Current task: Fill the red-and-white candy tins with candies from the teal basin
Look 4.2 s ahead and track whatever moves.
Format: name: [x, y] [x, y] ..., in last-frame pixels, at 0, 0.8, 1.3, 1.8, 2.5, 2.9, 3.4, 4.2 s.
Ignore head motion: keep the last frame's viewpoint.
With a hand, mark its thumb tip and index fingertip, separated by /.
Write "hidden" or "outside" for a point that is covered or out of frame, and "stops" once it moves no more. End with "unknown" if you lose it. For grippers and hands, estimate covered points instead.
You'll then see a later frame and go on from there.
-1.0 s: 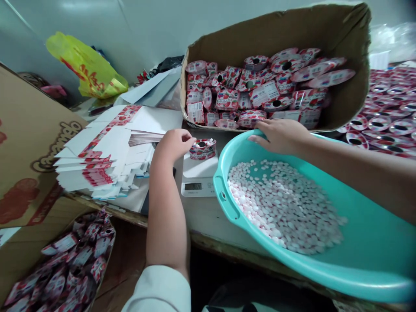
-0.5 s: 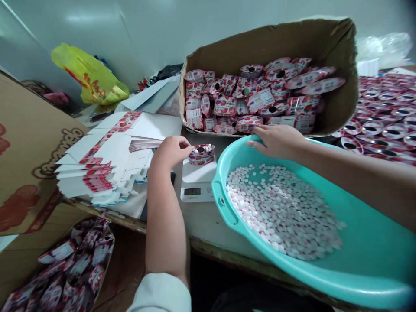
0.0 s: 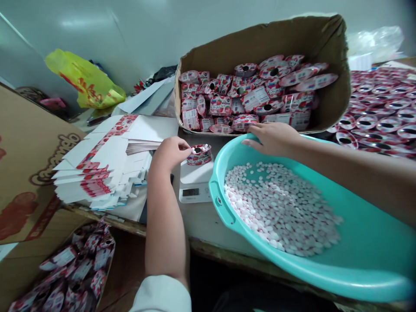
left hand: [192, 151]/[192, 152] [198, 147]/[196, 147] [209, 144]/[205, 140] [188, 136]/[188, 139] [185, 132]/[185, 139] [181, 132]/[182, 138] stops
right hand: [242, 141]/[251, 136] [243, 141]/[250, 135] [242, 141]/[249, 135] [244, 143]/[240, 137] [240, 190]/[244, 188] [217, 151]/[215, 150] [195, 151]/[192, 149] [219, 140]/[216, 145]

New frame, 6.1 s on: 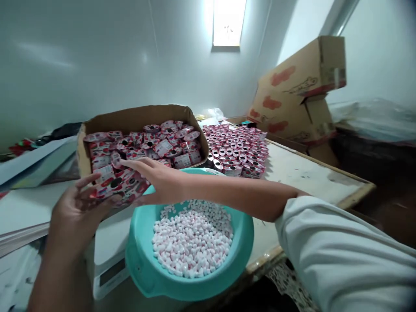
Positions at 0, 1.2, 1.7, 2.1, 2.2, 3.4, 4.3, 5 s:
red-and-white candy tin: [119, 187] [253, 176] hidden hidden hidden hidden hidden hidden
left hand: [118, 193]/[104, 176] [162, 202]/[157, 192] [160, 202]/[160, 194] [159, 201]/[161, 190] [159, 198]/[158, 185] [173, 212]/[169, 188] [171, 206]/[170, 192] [170, 207]/[172, 192]
right hand: [136, 203]/[116, 163] [252, 180]/[250, 177] [183, 169]/[177, 163] unknown

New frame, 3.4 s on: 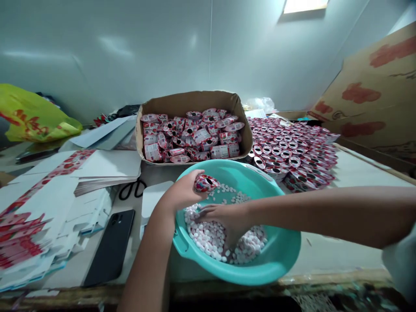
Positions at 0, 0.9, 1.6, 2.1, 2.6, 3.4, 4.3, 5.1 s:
red-and-white candy tin: [206, 183] [203, 179] [203, 179] [203, 180] [203, 180] [203, 181] [204, 183] [198, 175]
left hand: [208, 195]/[206, 173] [207, 189]/[208, 176] [206, 189]/[209, 177] [210, 190]/[210, 179] [207, 189]/[210, 181] [202, 190]/[210, 183] [202, 191]/[210, 185] [204, 186]/[204, 172]
right hand: [228, 255]/[192, 221] [216, 244]/[192, 222] [211, 234]/[197, 225] [207, 226]/[198, 219] [204, 220]/[197, 215] [207, 211]/[202, 217] [207, 210]/[205, 216] [207, 231]/[198, 205]

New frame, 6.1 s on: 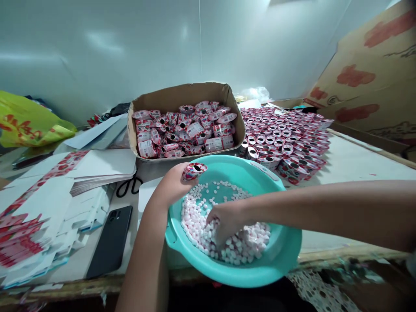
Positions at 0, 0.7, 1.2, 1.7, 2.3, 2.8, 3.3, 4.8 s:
red-and-white candy tin: [194, 171] [190, 173] [192, 177] [190, 173] [186, 172] [191, 172] [192, 179] [193, 177]
handful of pale pink candies: [214, 229] [201, 157] [197, 164] [203, 193] [211, 234] [215, 231] [206, 166] [226, 241]
left hand: [199, 182]/[200, 171] [198, 184]/[198, 176] [199, 185]/[196, 178] [197, 183]/[191, 171] [195, 182]/[189, 173] [196, 183]/[192, 174] [197, 187]/[196, 182] [197, 186]/[195, 179]
right hand: [221, 244]/[208, 228] [198, 172]/[196, 165] [191, 176]/[189, 170] [219, 181]/[215, 178] [209, 261]/[190, 226] [223, 264]/[205, 237] [207, 186]/[205, 178] [231, 268]/[210, 240]

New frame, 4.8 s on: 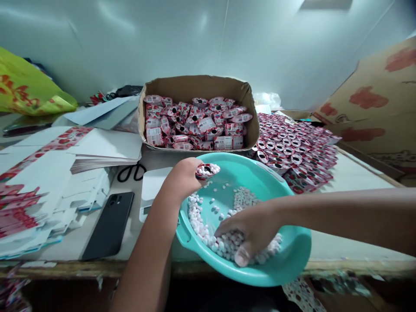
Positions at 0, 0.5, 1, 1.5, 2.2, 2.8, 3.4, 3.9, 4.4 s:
red-and-white candy tin: [207, 172] [209, 174] [208, 176] [207, 173] [208, 170] [158, 176] stops
red-and-white candy tin: hidden hidden hidden hidden hidden hidden [187, 120] [215, 180] [212, 177]
handful of pale pink candies: [233, 240] [225, 220] [217, 168] hidden hidden hidden hidden hidden hidden
left hand: [207, 181]/[206, 174] [208, 184]/[209, 176] [210, 185]/[209, 181] [206, 179]/[211, 173] [211, 180]/[211, 170] [162, 182]/[156, 163] [183, 149]/[167, 132] [219, 189]/[214, 178] [206, 187]/[205, 179]
right hand: [238, 267]/[215, 237] [248, 251]/[223, 232] [216, 182]/[213, 173] [224, 196]/[214, 183] [226, 180]/[218, 169] [216, 174]/[213, 174] [180, 133]/[180, 125] [253, 232]/[232, 197] unknown

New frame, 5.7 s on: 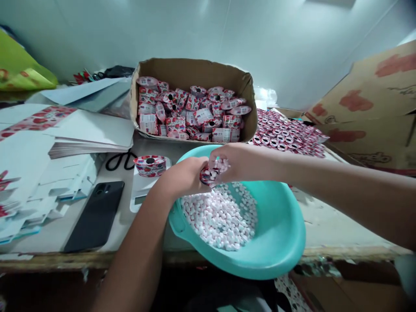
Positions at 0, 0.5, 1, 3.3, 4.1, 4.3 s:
handful of pale pink candies: [220, 166] hidden hidden hidden [222, 216] [225, 163]
right hand: [217, 183]/[210, 171] [221, 189]/[216, 179] unknown

